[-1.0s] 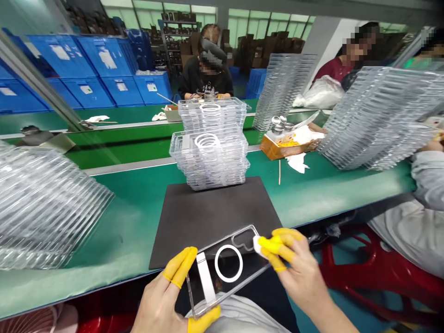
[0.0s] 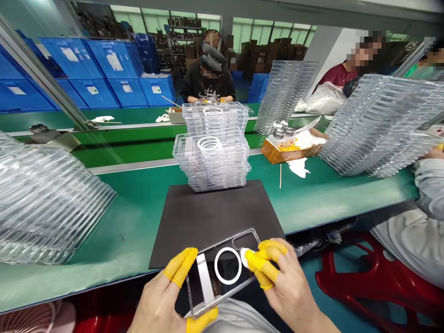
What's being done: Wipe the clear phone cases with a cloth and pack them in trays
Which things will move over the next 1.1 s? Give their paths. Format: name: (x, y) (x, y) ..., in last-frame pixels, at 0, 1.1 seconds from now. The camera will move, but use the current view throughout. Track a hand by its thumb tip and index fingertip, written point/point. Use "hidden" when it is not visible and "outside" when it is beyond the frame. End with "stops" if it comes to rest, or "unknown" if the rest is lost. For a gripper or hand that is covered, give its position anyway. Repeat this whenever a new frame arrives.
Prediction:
small white cloth: (246, 257) (247, 272)
right hand: (268, 263)/(257, 259) (261, 279)/(248, 278)

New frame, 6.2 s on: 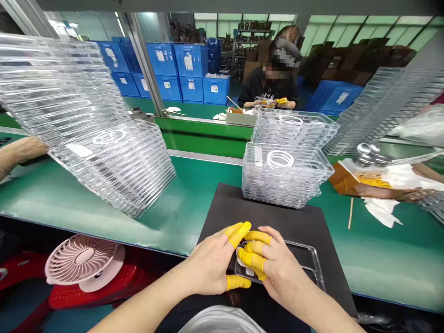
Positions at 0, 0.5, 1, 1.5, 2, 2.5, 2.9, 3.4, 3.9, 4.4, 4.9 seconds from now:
clear phone case with white ring: (277, 264) (276, 264) (274, 260) (278, 263) (279, 262) (275, 261) (276, 262) (276, 263) (277, 264) (279, 264) (275, 240)
small white cloth: (244, 262) (275, 268) (257, 252) (276, 276) (289, 255) (308, 255) (307, 253) (328, 267) (257, 260) (259, 257) (359, 249)
left hand: (246, 286)/(250, 227) (245, 285)/(251, 228) (245, 282)/(251, 228) (243, 281)/(251, 230) (239, 276)/(251, 229) (239, 267)/(248, 232) (240, 270)/(248, 236) (238, 267)/(248, 234) (241, 279)/(251, 234) (239, 276)/(250, 236) (247, 228)/(242, 238)
right hand: (255, 257)/(238, 262) (288, 265)/(268, 264) (277, 262)/(259, 260) (286, 273)/(267, 272) (302, 263)/(280, 255) (324, 262)/(317, 259) (318, 258)/(309, 256) (343, 277)/(334, 266) (279, 265)/(262, 263) (279, 266)/(262, 262) (379, 250)/(356, 237)

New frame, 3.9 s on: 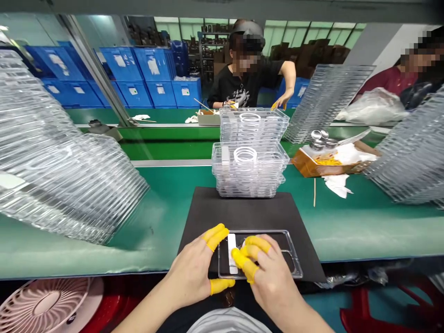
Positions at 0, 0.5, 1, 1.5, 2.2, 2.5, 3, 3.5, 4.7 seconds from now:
clear phone case with white ring: (257, 254) (258, 253) (249, 232) (250, 244) (260, 270) (260, 269) (257, 269) (258, 280) (252, 290)
small white cloth: (236, 256) (238, 253) (320, 223) (312, 226) (216, 266) (217, 305) (256, 257) (303, 262) (323, 307)
left hand: (226, 278)/(229, 232) (225, 276)/(228, 233) (222, 227)/(221, 238) (232, 272)/(218, 229) (241, 308)/(230, 250) (237, 300)/(227, 250) (245, 312)/(235, 257) (237, 314)/(220, 252) (222, 315)/(215, 263)
right hand: (255, 256)/(240, 257) (256, 257)/(241, 257) (333, 221)/(318, 214) (322, 222)/(312, 214) (235, 270)/(214, 272) (234, 310)/(214, 305) (272, 270)/(260, 264) (319, 272)/(312, 263) (337, 318)/(332, 304)

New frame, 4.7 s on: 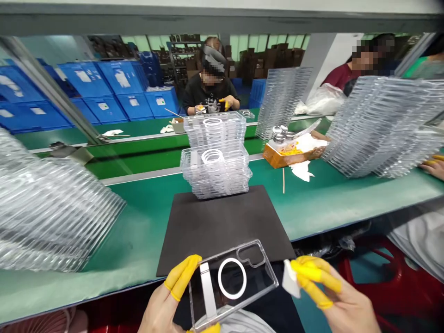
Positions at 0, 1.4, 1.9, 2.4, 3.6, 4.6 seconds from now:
clear phone case with white ring: (232, 281) (21, 184) (16, 193) outside stops
clear phone case with white ring: (214, 155) (214, 155) (214, 155) (214, 155) (226, 251) (228, 252)
small white cloth: (291, 278) hidden hidden (271, 203) (231, 239) (205, 272)
left hand: (205, 311)/(192, 263) outside outside (61, 223)/outside (206, 288)/(194, 231) (208, 290)/(196, 232)

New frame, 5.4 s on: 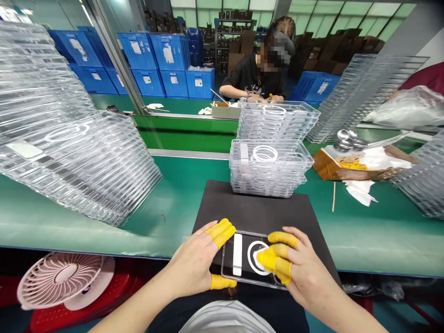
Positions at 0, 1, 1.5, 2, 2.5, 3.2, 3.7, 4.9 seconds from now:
small white cloth: (260, 258) (231, 266) (229, 267) (228, 257) (253, 270) (261, 266) (261, 241) (288, 245)
left hand: (233, 285)/(238, 229) (234, 284)/(236, 232) (231, 280)/(236, 232) (233, 283)/(236, 232) (231, 280)/(236, 230) (234, 273)/(237, 228) stops
right hand: (265, 259)/(251, 263) (244, 264)/(235, 274) (235, 261)/(227, 272) (246, 260)/(234, 269) (266, 267)/(253, 270) (280, 271)/(267, 274) (269, 244)/(264, 248) (298, 254)/(287, 246)

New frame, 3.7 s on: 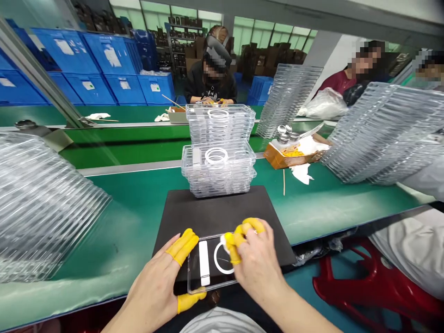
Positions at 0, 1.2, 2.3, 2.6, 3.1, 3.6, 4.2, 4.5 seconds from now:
clear phone case with white ring: (228, 260) (229, 258) (216, 234) (217, 249) (213, 280) (213, 279) (210, 278) (207, 279)
small white cloth: (226, 242) (249, 239) (283, 224) (281, 224) (248, 262) (257, 244) (218, 292) (194, 265)
left hand: (201, 285)/(198, 239) (202, 286)/(197, 241) (195, 243)/(191, 220) (198, 275)/(185, 234) (190, 313)/(171, 266) (192, 313)/(173, 264) (194, 314)/(171, 261) (196, 320)/(167, 264)
right hand: (233, 243)/(230, 248) (258, 245)/(248, 240) (294, 220)/(290, 213) (290, 223)/(286, 216) (261, 269)/(252, 267) (265, 247)/(261, 241) (244, 283)/(229, 283) (212, 270)/(193, 278)

